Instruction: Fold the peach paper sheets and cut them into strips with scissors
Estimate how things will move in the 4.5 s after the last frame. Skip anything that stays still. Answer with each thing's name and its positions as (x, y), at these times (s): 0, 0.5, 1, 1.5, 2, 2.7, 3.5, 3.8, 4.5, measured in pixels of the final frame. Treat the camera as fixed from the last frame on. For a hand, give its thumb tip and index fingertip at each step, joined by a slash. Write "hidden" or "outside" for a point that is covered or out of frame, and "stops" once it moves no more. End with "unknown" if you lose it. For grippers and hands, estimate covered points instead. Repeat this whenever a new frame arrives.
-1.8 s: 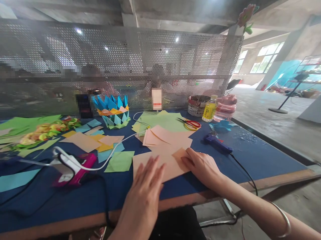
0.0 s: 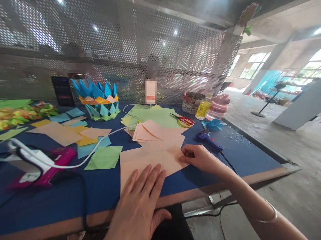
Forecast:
left hand: (169, 210)/(167, 172) (169, 210)/(166, 172) (180, 206)/(162, 168) (180, 210)/(164, 169) (176, 206)/(165, 170) (167, 215)/(156, 177) (140, 233)/(132, 191) (140, 227)/(134, 190) (136, 209)/(130, 187)
right hand: (179, 157)/(186, 159) (181, 157)/(185, 160) (179, 156)/(185, 159) (179, 156)/(186, 159) (173, 165)/(172, 165) (184, 161)/(187, 160) (190, 160)/(189, 157) (175, 174)/(165, 162) (185, 174)/(182, 161)

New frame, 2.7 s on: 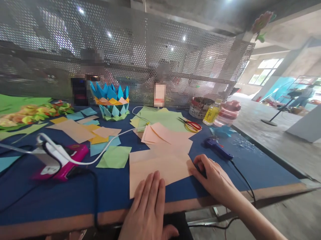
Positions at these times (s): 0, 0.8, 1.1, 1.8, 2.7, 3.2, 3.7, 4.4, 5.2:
large peach paper sheets: (160, 169) (161, 169) (162, 170) (163, 170) (166, 167) (167, 182) (169, 172) stops
left hand: (175, 223)/(165, 182) (147, 239)/(141, 194) (148, 232)/(143, 193) (145, 213)/(140, 190) (143, 161)/(135, 136) (134, 182)/(145, 178) (148, 185)/(148, 190) (147, 180)/(137, 194) (156, 203)/(174, 181)
right hand: (193, 168)/(196, 166) (199, 167)/(198, 164) (184, 180)/(175, 167) (195, 181)/(191, 167) (179, 158)/(177, 152) (195, 181)/(188, 184) (194, 179)/(191, 178) (190, 169)/(194, 172) (189, 170)/(193, 172)

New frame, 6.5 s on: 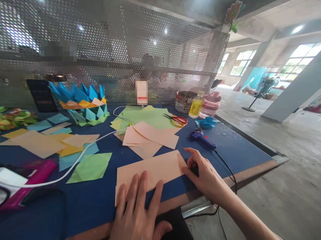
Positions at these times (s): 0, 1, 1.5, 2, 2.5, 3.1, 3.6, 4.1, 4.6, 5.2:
large peach paper sheets: (151, 173) (154, 171) (156, 171) (153, 174) (133, 130) (129, 130) (110, 117) (127, 121) (128, 118) (118, 113)
red and yellow scissors: (176, 120) (176, 120) (176, 120) (176, 120) (175, 118) (167, 106) (156, 135) (155, 135) (156, 132) (157, 133)
left hand: (165, 220)/(162, 182) outside/(128, 199) (128, 194)/(131, 181) (146, 184)/(148, 165) (139, 132)/(141, 131) (133, 127)/(134, 128) (114, 115)/(118, 115) (132, 123)/(133, 119) (133, 125)/(137, 120) (126, 119)/(131, 118)
right hand: (186, 167)/(184, 151) (188, 163)/(185, 150) (191, 164)/(185, 152) (200, 163)/(193, 154) (175, 119)/(177, 115) (167, 112)/(165, 104) (143, 124)/(144, 132) (138, 135)/(145, 128) (140, 133)/(147, 124) (142, 127)/(146, 124)

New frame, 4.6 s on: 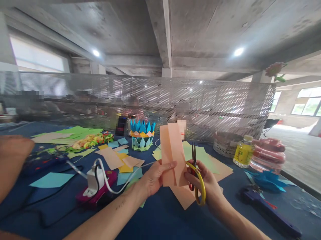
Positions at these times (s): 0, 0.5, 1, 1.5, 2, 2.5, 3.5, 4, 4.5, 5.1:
large peach paper sheets: (173, 155) (166, 149) (157, 145) (158, 143) (164, 146) (166, 146) (166, 146) (170, 150) (172, 149) (165, 159)
red and yellow scissors: (196, 175) (196, 177) (189, 192) (189, 192) (190, 189) (191, 187) (194, 184) (194, 182) (193, 185) (191, 194)
left hand: (177, 162)/(179, 158) (172, 155)/(174, 154) (161, 146)/(162, 144) (162, 146)/(162, 144) (173, 155)/(172, 152) (177, 164)/(177, 156) (176, 169)/(177, 158) (179, 174)/(182, 163) (181, 176)/(183, 165) (169, 151)/(169, 150)
right hand: (183, 172)/(188, 164) (185, 167)/(186, 164) (186, 173)/(174, 190) (186, 173)/(174, 190) (188, 171)/(177, 188) (190, 168)/(179, 186) (195, 164)/(186, 198) (193, 164)/(187, 189) (180, 176)/(177, 179) (177, 187)/(177, 190)

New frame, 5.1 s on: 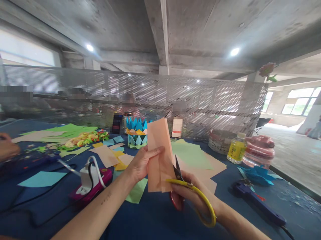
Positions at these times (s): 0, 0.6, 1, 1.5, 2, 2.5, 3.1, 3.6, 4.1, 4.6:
large peach paper sheets: (160, 156) (162, 160) (163, 160) (161, 159) (162, 160) (164, 163) (164, 162) (163, 163) (165, 165) (166, 166)
left hand: (165, 148)/(165, 147) (167, 151)/(167, 150) (168, 152)/(167, 148) (166, 152)/(167, 149) (167, 153)/(168, 150) (169, 156)/(168, 152) (168, 155)/(167, 152) (166, 150)/(169, 151) (172, 156)/(172, 155) (173, 158)/(174, 156)
right hand: (172, 183)/(172, 186) (184, 173)/(170, 192) (186, 170)/(174, 200) (186, 169)/(173, 196) (186, 170)/(169, 176) (186, 171)/(166, 179) (187, 169)/(168, 166) (185, 174)/(170, 165) (186, 172)/(171, 162) (187, 170)/(172, 161)

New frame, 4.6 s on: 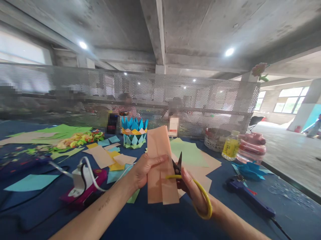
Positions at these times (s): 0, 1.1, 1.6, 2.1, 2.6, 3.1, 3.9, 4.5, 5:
large peach paper sheets: (161, 165) (161, 171) (161, 175) (163, 178) (164, 181) (165, 184) (162, 192) (164, 195) (163, 199)
left hand: (169, 156)/(169, 155) (165, 152)/(166, 152) (166, 152)/(167, 152) (168, 155)/(170, 154) (169, 156)/(172, 154) (171, 158)/(174, 156) (167, 151)/(169, 151) (168, 154)/(171, 154) (171, 158)/(177, 157)
right hand: (182, 168)/(168, 160) (167, 180)/(166, 164) (174, 173)/(166, 160) (178, 168)/(168, 160) (182, 164)/(171, 157) (185, 162)/(173, 154) (167, 181)/(166, 163) (177, 168)/(170, 160) (179, 165)/(173, 157)

